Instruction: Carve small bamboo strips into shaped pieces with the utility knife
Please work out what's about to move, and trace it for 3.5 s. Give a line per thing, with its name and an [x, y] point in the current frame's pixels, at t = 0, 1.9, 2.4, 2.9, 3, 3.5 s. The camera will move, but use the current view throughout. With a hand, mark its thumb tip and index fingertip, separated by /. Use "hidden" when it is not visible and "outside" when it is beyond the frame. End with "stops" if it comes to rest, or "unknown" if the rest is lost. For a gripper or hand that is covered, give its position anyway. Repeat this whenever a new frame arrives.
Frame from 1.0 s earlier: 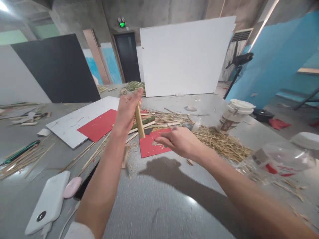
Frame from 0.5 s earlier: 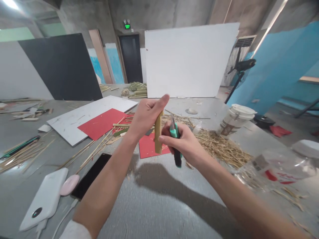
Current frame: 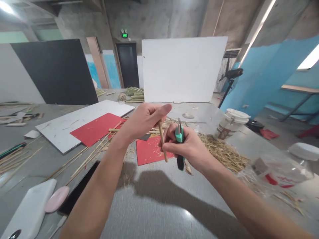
carved bamboo strip: [162, 140] hidden hidden hidden hidden [157, 152]
green and black utility knife: [180, 142] [161, 150] [164, 149] stops
left hand: [176, 104]/[159, 125] [156, 146]/[153, 147] unknown
right hand: [159, 146]/[173, 141] [161, 151]/[165, 153] [163, 150]/[167, 153] [163, 151]/[167, 154] [163, 151]/[167, 153] [162, 151]/[159, 149]

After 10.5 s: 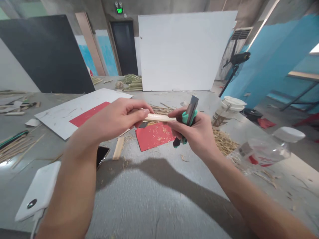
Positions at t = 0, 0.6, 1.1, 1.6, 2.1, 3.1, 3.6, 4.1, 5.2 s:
carved bamboo strip: [158, 118] [161, 156] [166, 159] [163, 161] [166, 159] [165, 162] [169, 164] [168, 160] [169, 158]
green and black utility knife: [187, 119] [191, 153] [192, 170] [191, 170] [200, 159] [180, 163] [181, 165] [180, 167] [182, 162]
left hand: [150, 111]/[147, 123] [158, 160]/[159, 153] [170, 165]/[169, 159] [161, 154]/[166, 160] [170, 161]/[174, 161] [166, 158]/[168, 167] [171, 164]/[172, 168] [169, 162]/[170, 174] [170, 159]/[167, 174]
right hand: [166, 120]/[169, 117] [175, 155]/[177, 151] [176, 172]/[186, 168] [177, 169]/[184, 169] [186, 158]/[193, 162] [180, 167]/[172, 159] [180, 170]/[173, 162] [179, 171]/[173, 160] [180, 165]/[179, 155]

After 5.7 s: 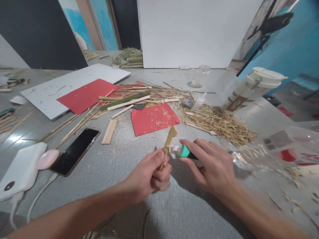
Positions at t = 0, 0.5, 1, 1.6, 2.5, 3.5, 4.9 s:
green and black utility knife: [184, 151] [187, 151] [190, 149] [192, 154] [188, 152] [189, 154] [184, 158]
right hand: [181, 156]/[181, 143] [183, 155]/[182, 143] [185, 152]/[184, 140] [187, 156]/[184, 152] [183, 154]/[190, 162] [185, 157]/[193, 167] [179, 162]/[182, 162]

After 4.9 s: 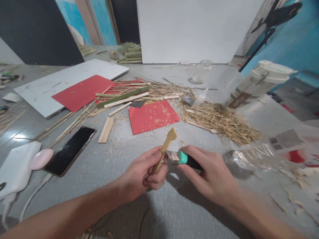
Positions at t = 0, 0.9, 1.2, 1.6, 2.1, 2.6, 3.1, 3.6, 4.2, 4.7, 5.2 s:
carved bamboo strip: [164, 150] [164, 147] [165, 147] [167, 152] [166, 151] [165, 153] [164, 151] [164, 151] [165, 150] [172, 162] [168, 162]
green and black utility knife: [183, 158] [182, 156] [183, 155] [189, 151] [189, 152] [189, 156] [190, 152] [189, 153] [189, 158] [193, 157] [196, 157]
left hand: [162, 151]/[164, 163] [164, 151]/[162, 163] [164, 152]/[162, 165] [166, 156]/[165, 169] [167, 157]/[164, 170] [163, 156]/[165, 168] [159, 152]/[164, 164] [162, 152]/[164, 166] [164, 150]/[166, 164] [177, 174]/[174, 162] [178, 170]/[174, 161]
right hand: [178, 163]/[181, 162] [178, 161]/[182, 157] [179, 160]/[184, 157] [185, 155]/[189, 153] [182, 156]/[187, 156] [184, 160]/[185, 161] [186, 155]/[193, 165] [184, 156]/[194, 168] [188, 151]/[192, 171] unknown

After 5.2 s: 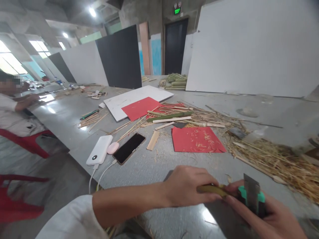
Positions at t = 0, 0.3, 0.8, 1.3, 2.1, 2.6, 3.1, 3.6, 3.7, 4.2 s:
carved bamboo strip: [213, 190] [222, 173] [207, 175] [206, 169] [200, 164] [197, 152] [201, 148] [217, 171] [214, 170] [210, 164]
green and black utility knife: [252, 198] [272, 192] [243, 200] [235, 204] [231, 203] [230, 196] [247, 178] [251, 183] [251, 182] [252, 176]
left hand: [227, 203]/[220, 193] [213, 176]/[207, 172] [220, 191]/[216, 178] [212, 169]/[214, 174] [210, 176]/[203, 166] [205, 150]/[204, 148] [205, 154]/[204, 145] [216, 179]/[217, 176] [219, 183]/[217, 176] [184, 133]/[186, 141]
right hand: [223, 198]/[226, 195] [243, 179]/[245, 178] [220, 189]/[219, 179] [215, 191]/[215, 178] [231, 190]/[216, 186] [228, 176]/[219, 184] [248, 171]/[236, 171] [237, 178]/[237, 174] [232, 179]/[240, 178] [240, 165]/[232, 163]

